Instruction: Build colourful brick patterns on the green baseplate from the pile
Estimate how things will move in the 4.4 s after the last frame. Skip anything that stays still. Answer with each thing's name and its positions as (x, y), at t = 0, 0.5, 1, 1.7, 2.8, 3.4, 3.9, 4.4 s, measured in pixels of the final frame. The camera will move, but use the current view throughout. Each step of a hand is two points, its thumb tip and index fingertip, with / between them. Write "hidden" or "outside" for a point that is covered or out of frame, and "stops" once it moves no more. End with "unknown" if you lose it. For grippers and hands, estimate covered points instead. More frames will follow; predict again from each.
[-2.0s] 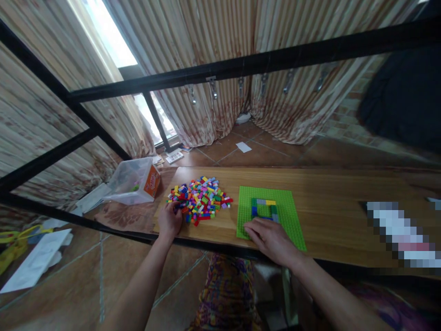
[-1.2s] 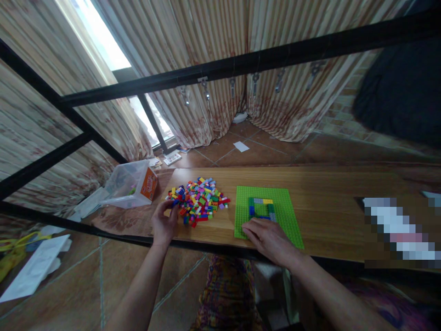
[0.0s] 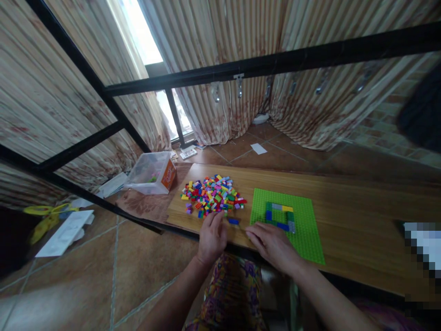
small purple brick: (189, 207) (188, 208) (187, 205) (191, 199) (270, 223) (242, 235) hidden hidden
left hand: (222, 225)/(224, 213) (192, 212)/(189, 208) (191, 210)/(188, 201) (194, 203)/(193, 200) (252, 225)/(253, 225) (238, 227)/(241, 230) (203, 200)/(203, 200) unknown
right hand: (249, 234)/(245, 238) (252, 234)/(249, 238) (253, 234)/(250, 238) (251, 232)/(247, 237) (248, 221)/(246, 223) (239, 236)/(236, 238) (248, 236)/(242, 238) (248, 238)/(244, 242)

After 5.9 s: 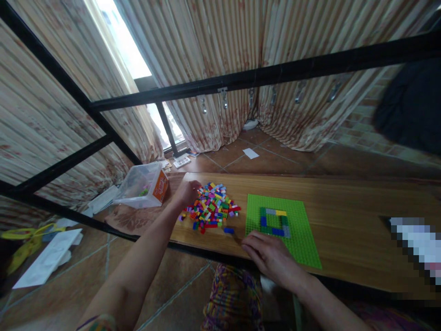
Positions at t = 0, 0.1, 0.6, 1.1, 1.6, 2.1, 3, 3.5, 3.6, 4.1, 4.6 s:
yellow brick: hidden hidden hidden (181, 197) (245, 226) (255, 228) (295, 212) (290, 213) (291, 212) (294, 210) (299, 209)
left hand: (193, 191)/(200, 186) (185, 189)/(191, 182) (183, 198)/(187, 191) (183, 192)/(181, 187) (248, 232)/(245, 220) (259, 233)/(251, 214) (264, 243)/(266, 230) (254, 241)/(257, 231) (244, 238)/(248, 230) (256, 231)/(259, 219) (284, 233)/(278, 212)
right hand: (246, 247)/(243, 253) (246, 247)/(244, 253) (245, 247)/(243, 253) (245, 243)/(246, 249) (250, 240)/(248, 227) (255, 237)/(250, 226) (299, 218)/(292, 208) (294, 219)/(288, 209) (294, 219)/(289, 209) (298, 216)/(292, 206) (302, 217)/(297, 206)

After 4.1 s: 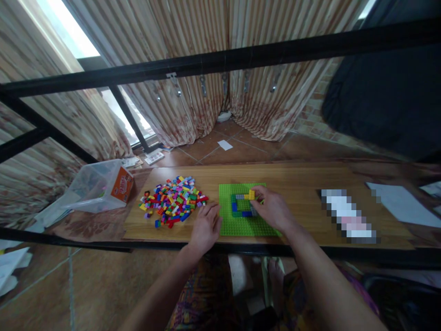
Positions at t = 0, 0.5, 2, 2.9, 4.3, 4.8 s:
yellow brick: (252, 194) (256, 193) (204, 219) (202, 219) hidden hidden
small red brick: hidden hidden hidden (176, 213) (207, 222) (203, 224)
left hand: (219, 218)/(222, 207) (245, 216)/(240, 198) (174, 223)/(177, 213) (180, 214)/(183, 212) (208, 215)/(203, 213) (203, 217)/(200, 215)
right hand: (254, 200)/(250, 191) (258, 199)/(254, 191) (208, 224)/(206, 221) (205, 219)/(203, 218) (205, 217)/(208, 223) (209, 218)/(206, 220)

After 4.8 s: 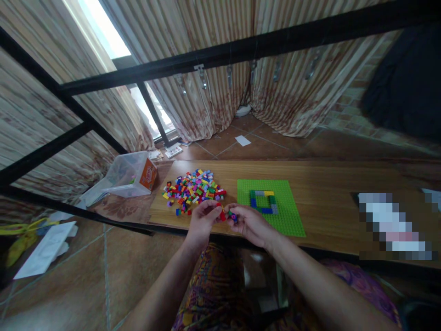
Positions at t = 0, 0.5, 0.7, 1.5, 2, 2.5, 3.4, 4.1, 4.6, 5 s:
small blue brick: hidden hidden hidden (177, 212) (176, 214) (221, 217) (222, 215) (225, 220) (213, 222) hidden
left hand: (224, 208)/(220, 206) (192, 201)/(192, 199) (195, 197)/(193, 193) (186, 221)/(175, 208) (179, 215)/(178, 212) (228, 220)/(222, 215) (226, 216)/(223, 211) (226, 223)/(230, 220) (196, 223)/(193, 211) (200, 214)/(178, 198)
right hand: (229, 210)/(226, 211) (235, 210)/(233, 206) (238, 218)/(232, 205) (236, 217)/(232, 207) (233, 213)/(231, 207) (225, 212)/(224, 217) (225, 212)/(225, 219) (226, 216)/(225, 216) (205, 212)/(206, 220) (186, 203)/(190, 203)

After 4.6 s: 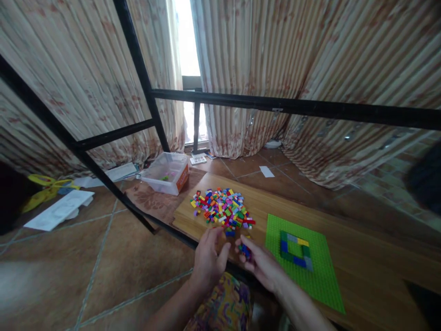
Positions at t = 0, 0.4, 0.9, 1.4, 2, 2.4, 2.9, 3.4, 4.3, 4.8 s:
small pale blue brick: hidden hidden hidden hidden (236, 231) (248, 242) (256, 247) hidden hidden hidden
small lime green brick: hidden hidden hidden hidden (230, 227) (243, 239) (245, 247) (237, 240) (229, 229) hidden
left hand: (226, 244)/(225, 230) (226, 235)/(210, 209) (228, 228)/(211, 206) (231, 230)/(212, 207) (236, 229)/(238, 225) (248, 245)/(247, 238) (245, 243)/(246, 238) (239, 242)/(237, 237) (231, 227)/(232, 228) (221, 222)/(223, 220)
right hand: (240, 236)/(236, 244) (215, 217)/(217, 218) (227, 213)/(224, 211) (237, 211)/(231, 209) (238, 237)/(229, 223) (247, 248)/(243, 235) (262, 239)/(252, 238) (241, 235)/(237, 240) (233, 221)/(228, 225) (234, 208)/(233, 211)

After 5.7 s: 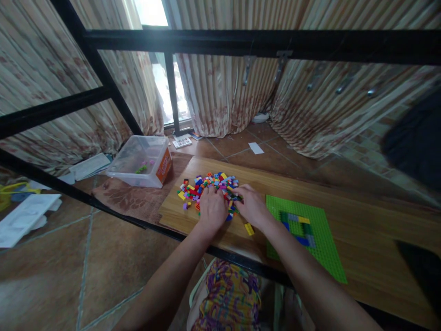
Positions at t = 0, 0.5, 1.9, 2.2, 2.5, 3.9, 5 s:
small lime green brick: hidden hidden (228, 206) (228, 206) (233, 213) hidden (214, 205)
left hand: (225, 199)/(223, 198) (222, 201)/(224, 201) (232, 207)/(229, 202) (232, 213)/(232, 204) (234, 219)/(238, 210) (212, 203)/(215, 198) (207, 205)/(207, 197)
right hand: (237, 201)/(230, 193) (238, 200)/(232, 196) (232, 200)/(224, 201) (241, 204)/(230, 202) (239, 205)/(233, 218) (222, 201)/(222, 197) (228, 198)/(225, 196)

